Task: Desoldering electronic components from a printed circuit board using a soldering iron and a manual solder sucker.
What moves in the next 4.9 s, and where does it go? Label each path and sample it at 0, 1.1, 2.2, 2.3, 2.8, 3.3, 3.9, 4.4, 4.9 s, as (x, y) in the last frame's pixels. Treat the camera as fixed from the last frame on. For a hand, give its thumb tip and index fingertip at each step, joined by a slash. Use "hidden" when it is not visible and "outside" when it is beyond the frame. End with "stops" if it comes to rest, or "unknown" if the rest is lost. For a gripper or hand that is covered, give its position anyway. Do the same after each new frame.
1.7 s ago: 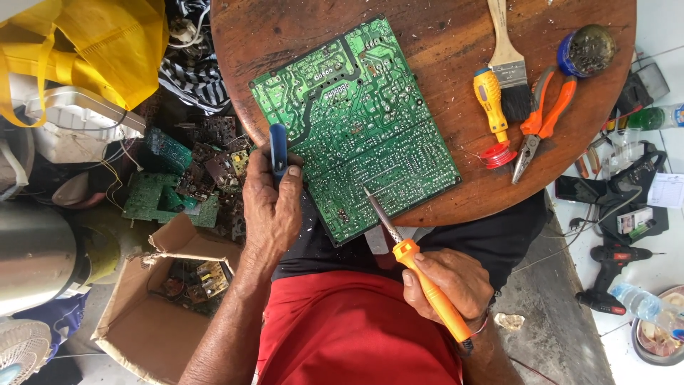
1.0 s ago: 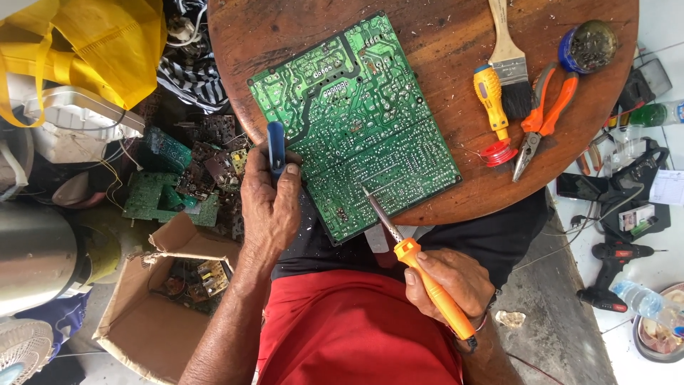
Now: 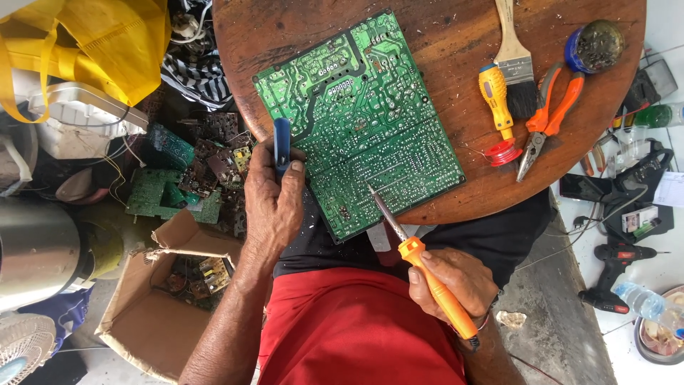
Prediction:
orange soldering iron: (423, 266) (422, 266) (421, 265) (424, 266) (426, 264) (433, 261) (457, 271) (437, 267) (433, 266)
blue solder sucker: (282, 154) (308, 167) (308, 169) (300, 168) (305, 151) (342, 146) (340, 157) (233, 205) (268, 203)
left hand: (295, 163)/(296, 148) (337, 188)/(312, 148) (337, 186)/(313, 149) (323, 180)/(301, 149) (324, 166)/(318, 128) (362, 161)/(361, 127) (361, 170)/(364, 144) (178, 230)/(276, 207) (271, 208)/(270, 181)
right hand: (413, 268)/(422, 256) (413, 271)/(422, 260) (414, 268)/(424, 256) (416, 269)/(426, 258) (420, 264)/(433, 257) (429, 263)/(439, 255) (455, 275)/(463, 266) (432, 271)/(443, 262) (426, 271)/(437, 262)

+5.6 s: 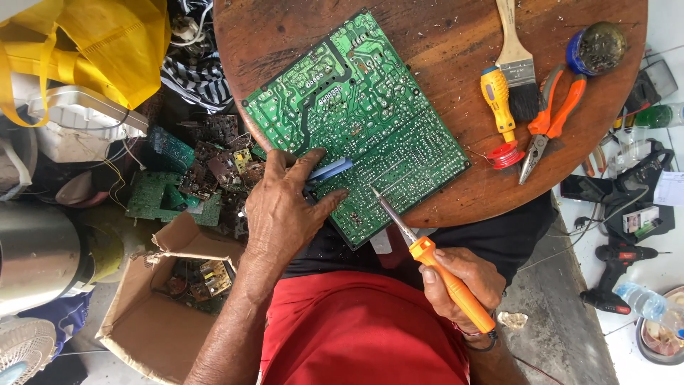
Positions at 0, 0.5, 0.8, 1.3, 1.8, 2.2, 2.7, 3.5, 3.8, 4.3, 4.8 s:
blue solder sucker: (320, 176) (317, 176) (304, 171) (339, 147) (354, 155) (363, 162) (280, 166) (297, 160) (297, 160) (299, 160) (271, 149)
left hand: (345, 194)/(321, 151) (342, 194)/(320, 151) (322, 182)/(308, 148) (360, 163)/(359, 140) (375, 169)/(371, 148) (380, 176)/(381, 158) (308, 168)/(279, 149) (319, 160)/(296, 135) (318, 160)/(295, 134) (319, 160)/(294, 134) (269, 160)/(287, 135)
right hand: (428, 268)/(438, 257) (433, 261)/(443, 253) (433, 264)/(441, 254) (433, 263)/(444, 254) (435, 262)/(444, 253) (433, 262)/(443, 252) (432, 270)/(442, 261) (421, 261)/(430, 251) (435, 252)/(440, 240) (432, 250)/(437, 250) (426, 258)/(435, 250)

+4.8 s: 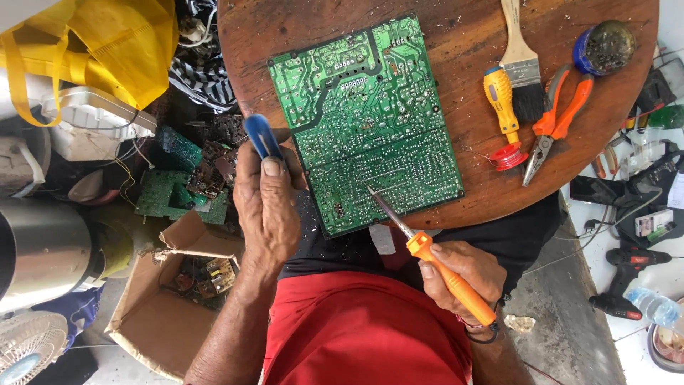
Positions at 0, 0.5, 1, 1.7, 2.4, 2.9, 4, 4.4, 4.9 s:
blue solder sucker: (270, 151) (294, 153) (277, 174) (275, 179) (301, 150) (319, 148) (327, 151) (294, 158) (294, 192)
left hand: (268, 162)/(286, 137) (308, 161)/(309, 126) (249, 182)/(297, 172) (276, 181)/(269, 164) (306, 162)/(311, 127) (330, 159)/(330, 129) (340, 163)/(340, 133) (307, 162)/(304, 132) (312, 193)/(300, 175)

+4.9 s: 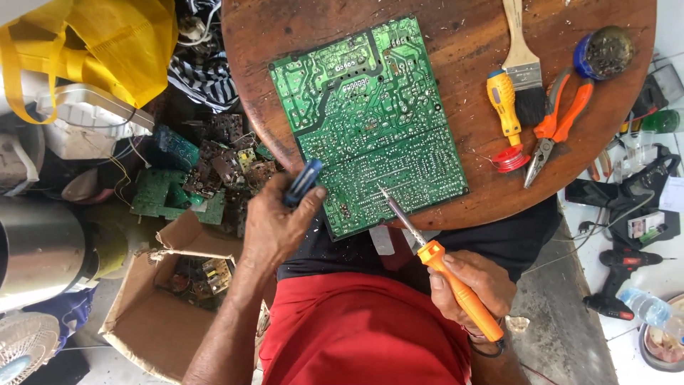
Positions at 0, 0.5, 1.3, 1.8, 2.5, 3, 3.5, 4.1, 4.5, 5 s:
orange soldering iron: (441, 266) (434, 267) (428, 265) (428, 264) (428, 265) (430, 263) (432, 262) (431, 259) (460, 278) (478, 301)
blue solder sucker: (297, 191) (305, 194) (308, 194) (295, 194) (283, 193) (312, 172) (342, 162) (352, 169) (276, 192) (314, 233)
left hand: (316, 192)/(303, 175) (325, 194)/(313, 196) (326, 194)/(317, 191) (302, 195)/(304, 208) (283, 205)/(273, 192) (329, 183)/(325, 155) (360, 176)/(360, 151) (370, 179)/(373, 167) (299, 205)/(285, 167) (330, 227)/(342, 210)
right hand: (434, 273)/(447, 262) (428, 272)/(438, 260) (422, 269)/(430, 259) (420, 268)/(430, 256) (419, 270)/(428, 257) (423, 267)/(431, 257) (423, 265)/(433, 254) (424, 264)/(433, 252) (454, 283)/(464, 274) (474, 307)/(485, 296)

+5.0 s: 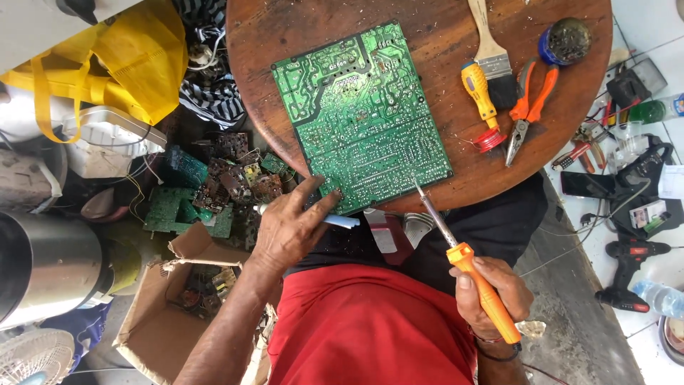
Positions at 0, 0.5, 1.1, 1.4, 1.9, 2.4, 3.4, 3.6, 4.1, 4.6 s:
large green circuit board: (361, 121) (359, 118) (358, 117) (357, 119) (356, 103) outside outside outside outside outside
orange soldering iron: (469, 268) (488, 272) (478, 270) (483, 275) (488, 278) (533, 260) hidden hidden hidden outside
blue solder sucker: (312, 217) (314, 218) (286, 195) (305, 194) (294, 204) (276, 168) (336, 159) (387, 122) (404, 36) (340, 84)
left hand: (328, 213)/(336, 193) (315, 204)/(332, 189) (300, 191)/(303, 190) (327, 194)/(315, 200) (318, 198)/(302, 187) (318, 159)/(295, 139) (395, 151)/(363, 108) (464, 136)/(422, 136) (442, 61)/(436, 11) (327, 62)/(367, 104)
right hand: (465, 274)/(475, 264) (486, 278)/(494, 265) (475, 278)/(484, 260) (480, 282)/(490, 268) (484, 290)/(493, 276) (531, 277)/(540, 255) unknown

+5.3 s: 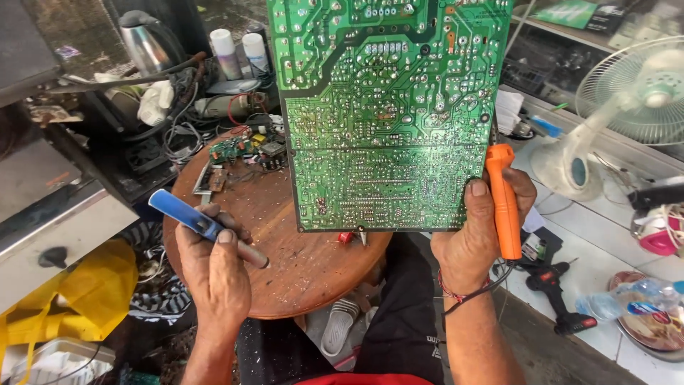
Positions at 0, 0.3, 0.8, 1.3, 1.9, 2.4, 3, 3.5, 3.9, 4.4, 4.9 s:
large green circuit board: (388, 112) (411, 105) (396, 103) (389, 67) (407, 77) (427, 88) (430, 96) (433, 109) (375, 157) (313, 195) (281, 241)
orange soldering iron: (500, 168) (529, 169) (521, 170) (505, 130) (533, 155) (562, 175) (580, 190) (573, 193) (487, 214) (398, 215) (349, 230)
blue solder sucker: (211, 229) (225, 232) (264, 201) (283, 195) (364, 241) (354, 258) (331, 268) (306, 264) (250, 253) (240, 253) (249, 298)
left hand: (223, 233)/(216, 211) (234, 235)/(234, 211) (289, 199)/(285, 185) (298, 189)/(281, 166) (411, 257)/(418, 202) (400, 262)/(406, 217) (373, 269)/(383, 222) (324, 247)/(346, 218) (264, 249)/(257, 217) (260, 253)/(247, 272) (263, 298)/(252, 298)
right hand: (476, 187)/(502, 180) (500, 188)/(531, 179) (491, 193)/(526, 182) (476, 143)/(508, 139) (498, 170)/(533, 167) (531, 190)/(579, 191) (543, 199)/(597, 196) (534, 212)/(575, 205) (463, 236)/(492, 227) (385, 234)/(404, 221) (341, 243)/(347, 231)

